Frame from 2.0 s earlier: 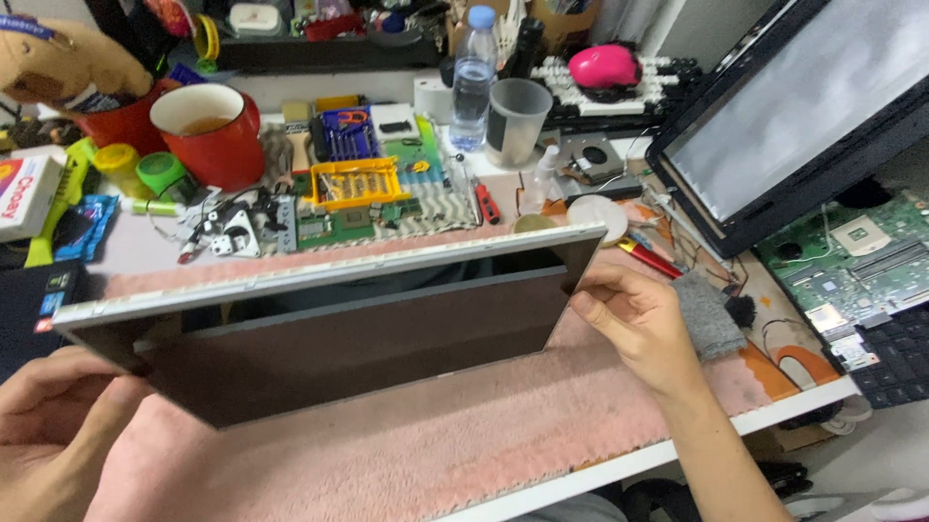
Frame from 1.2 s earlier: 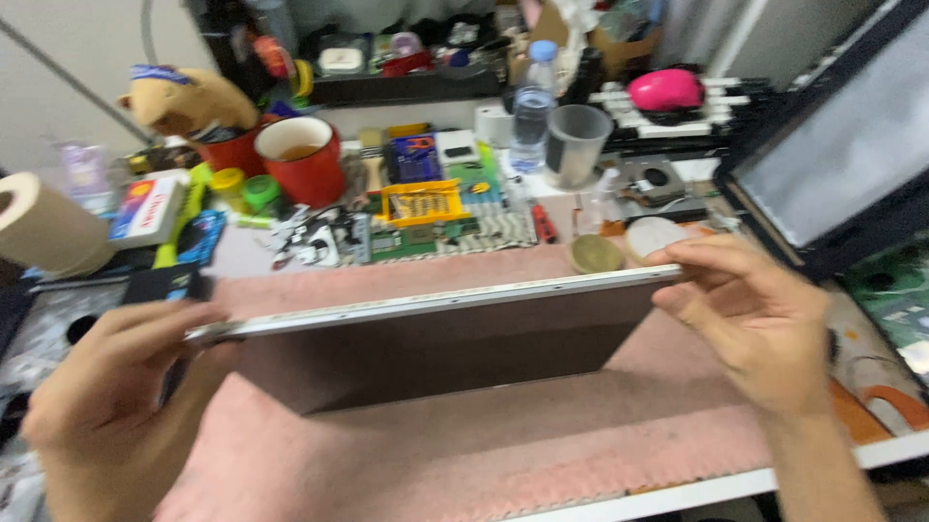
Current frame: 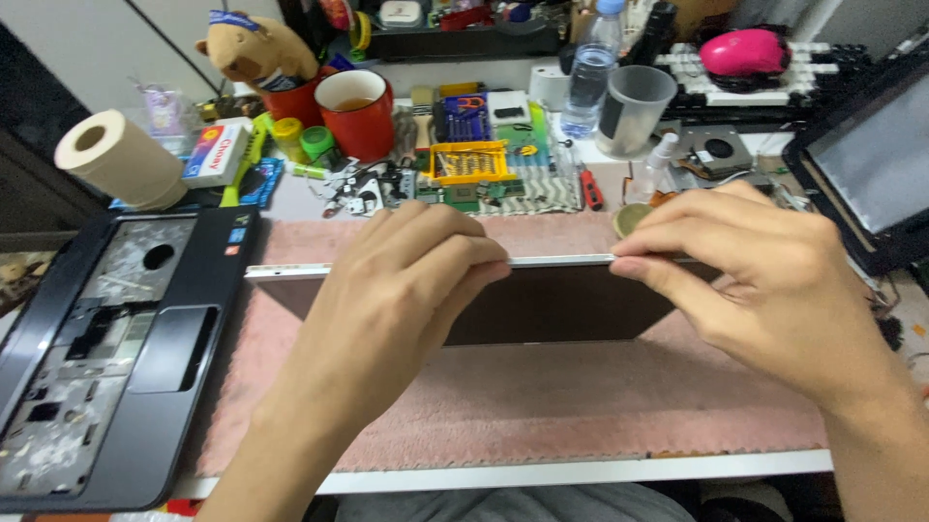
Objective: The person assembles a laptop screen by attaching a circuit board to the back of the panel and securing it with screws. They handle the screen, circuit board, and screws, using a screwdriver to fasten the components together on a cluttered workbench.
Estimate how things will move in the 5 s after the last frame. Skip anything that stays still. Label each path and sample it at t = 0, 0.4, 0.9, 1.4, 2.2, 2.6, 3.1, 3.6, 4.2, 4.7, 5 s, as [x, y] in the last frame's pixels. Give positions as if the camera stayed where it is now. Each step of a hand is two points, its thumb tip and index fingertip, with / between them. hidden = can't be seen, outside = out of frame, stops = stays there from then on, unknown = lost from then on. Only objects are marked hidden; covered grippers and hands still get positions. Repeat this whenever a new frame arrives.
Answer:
laptop LCD screen panel: [486, 300] [505, 289] [447, 284] [480, 276] [509, 268] [510, 269] [493, 276] [503, 281] [430, 284] [442, 285] [469, 294]
left hand: [503, 263]/[492, 261] [509, 253]/[505, 255] [621, 239]/[602, 242] [680, 237]/[667, 221] [720, 213]/[722, 202] [725, 228]/[716, 234] [726, 251]/[731, 242] [416, 232]/[412, 226] [322, 243]/[315, 225] [300, 248]/[292, 219] [286, 292]/[277, 284]
right hand: [616, 265]/[620, 261] [638, 261]/[630, 239] [671, 246]/[663, 228] [720, 244]/[729, 207] [711, 257]/[717, 226] [713, 256]/[713, 227] [736, 253]/[728, 238] [655, 238]/[654, 199] [473, 238]/[464, 216] [529, 245]/[503, 209] unknown

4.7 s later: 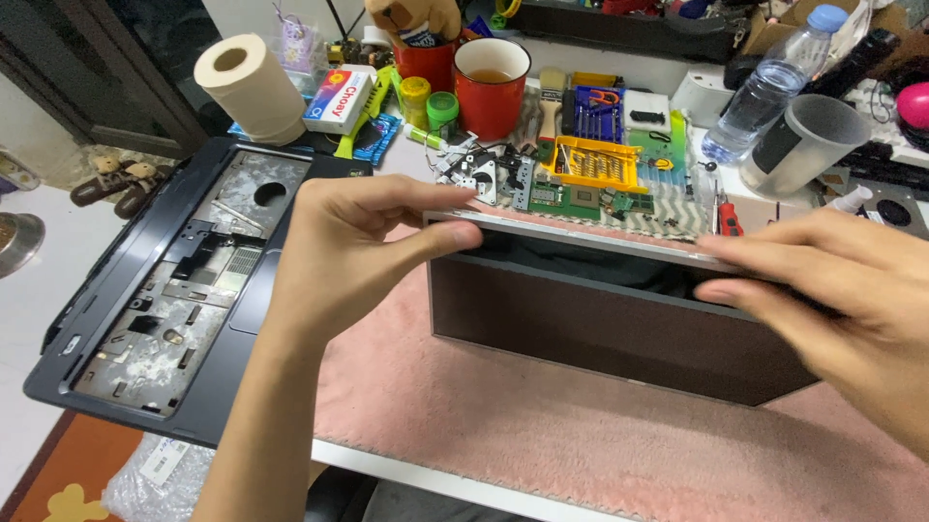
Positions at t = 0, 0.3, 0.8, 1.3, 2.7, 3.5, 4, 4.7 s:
laptop LCD screen panel: [617, 312] [640, 327] [629, 333] [615, 388] [607, 367] [594, 338] stops
left hand: [475, 234]/[470, 198] [432, 273]/[423, 262] [390, 297]/[385, 290] [424, 426]/[409, 418] [576, 302]/[583, 290] [566, 257]/[580, 248] [579, 280]/[574, 259] [580, 280]/[578, 252]

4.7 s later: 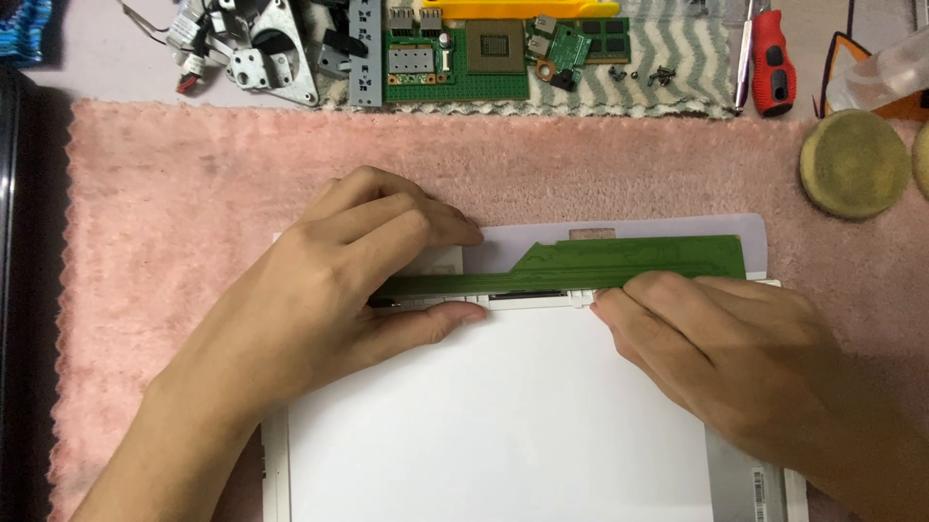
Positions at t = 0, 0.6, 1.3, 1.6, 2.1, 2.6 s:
laptop LCD screen panel: [530, 418] [526, 436] [526, 442] [535, 442] [543, 454] [516, 418]
left hand: [479, 316]/[470, 247] [474, 339]/[465, 232] [483, 314]/[466, 264] [486, 320]/[468, 300] [492, 339]/[461, 331] [250, 360]/[238, 324]
right hand: [625, 327]/[608, 303] [617, 320]/[596, 300] [607, 318]/[596, 298] [616, 314]/[589, 303] [628, 330]/[578, 306] [847, 327]/[852, 301]

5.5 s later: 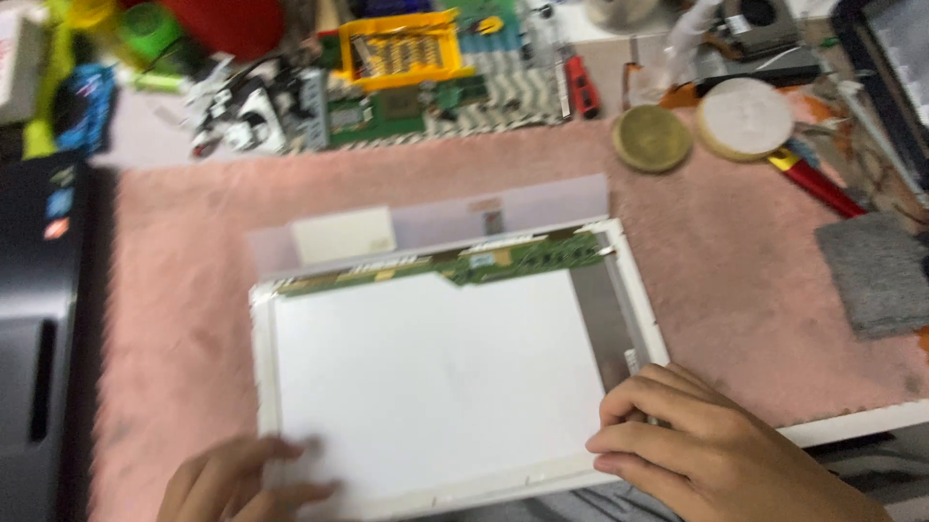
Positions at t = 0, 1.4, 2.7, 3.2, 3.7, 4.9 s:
laptop LCD screen panel: [457, 370] [397, 320] [409, 217] [403, 206] [377, 206] [407, 182]
left hand: [335, 499]/[330, 489] [106, 343]/[61, 345] [313, 199]/[269, 127] [556, 153]/[528, 103] [530, 147]/[583, 112] [514, 128]/[563, 61]
right hand: [605, 464]/[599, 459] [620, 259]/[654, 219] [579, 164]/[634, 95] [620, 144]/[689, 75] [620, 127]/[682, 81] [723, 104]/[806, 42]

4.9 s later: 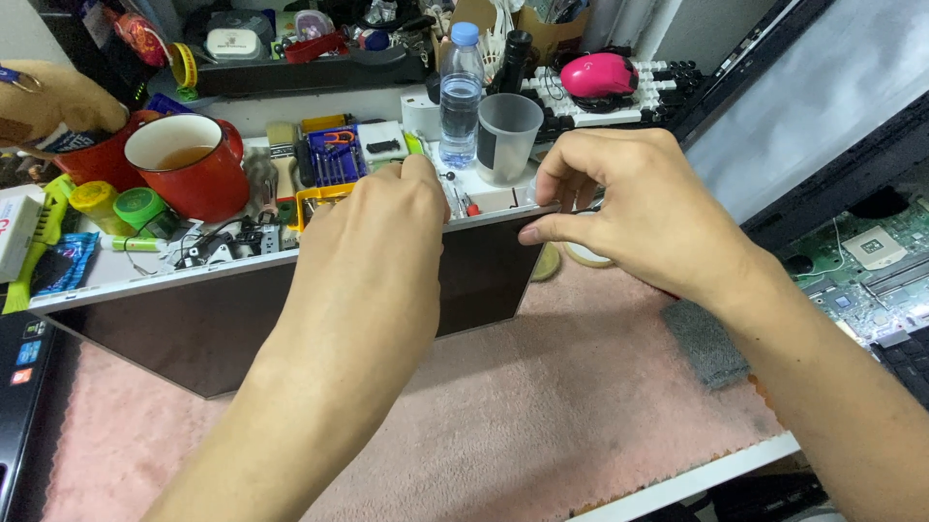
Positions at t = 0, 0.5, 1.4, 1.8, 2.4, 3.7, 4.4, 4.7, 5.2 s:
laptop LCD screen panel: [327, 302] [305, 315] [325, 320] [310, 349] [337, 351] [342, 348] [337, 355] [336, 355] [331, 361]
left hand: [398, 262]/[421, 223] [383, 254]/[420, 229] [369, 251]/[418, 240] [392, 290]/[436, 270] [528, 297]/[518, 252] [502, 302]/[521, 245] [508, 310]/[524, 243] [506, 297]/[529, 245] [510, 295]/[529, 251]
right hand: [521, 239]/[548, 208] [527, 253]/[551, 220] [529, 267]/[561, 238] [552, 297]/[582, 241] [551, 295]/[575, 273] [567, 280]/[588, 254] [558, 280]/[582, 254] [559, 278]/[588, 257] [569, 291]/[601, 267]

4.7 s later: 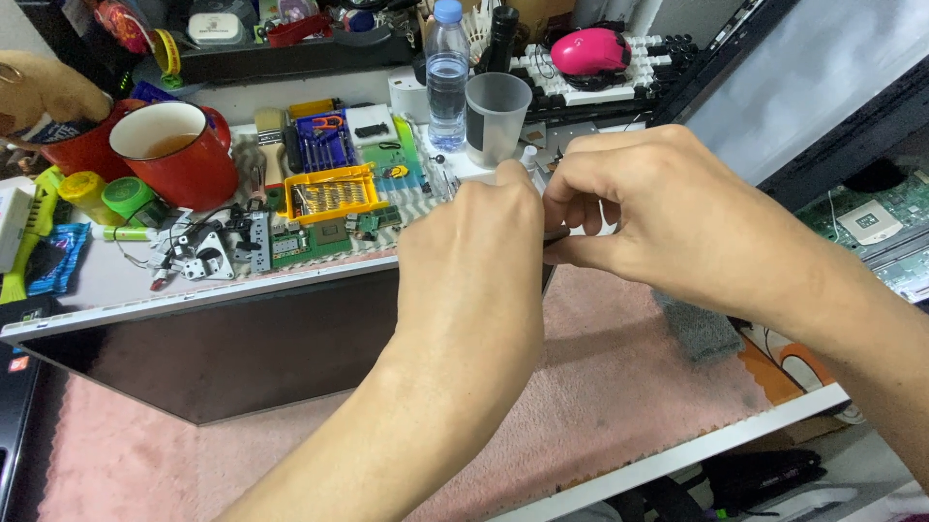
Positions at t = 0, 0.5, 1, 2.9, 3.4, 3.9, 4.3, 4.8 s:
laptop LCD screen panel: [319, 334] [315, 340] [309, 342] [268, 376] [290, 349] [345, 331] [311, 345] [317, 335]
left hand: [490, 275]/[511, 221] [494, 272]/[512, 228] [490, 241]/[519, 228] [62, 427]/[52, 421] [103, 397]/[82, 410] [150, 417]/[105, 423] [162, 415]/[129, 373] unknown

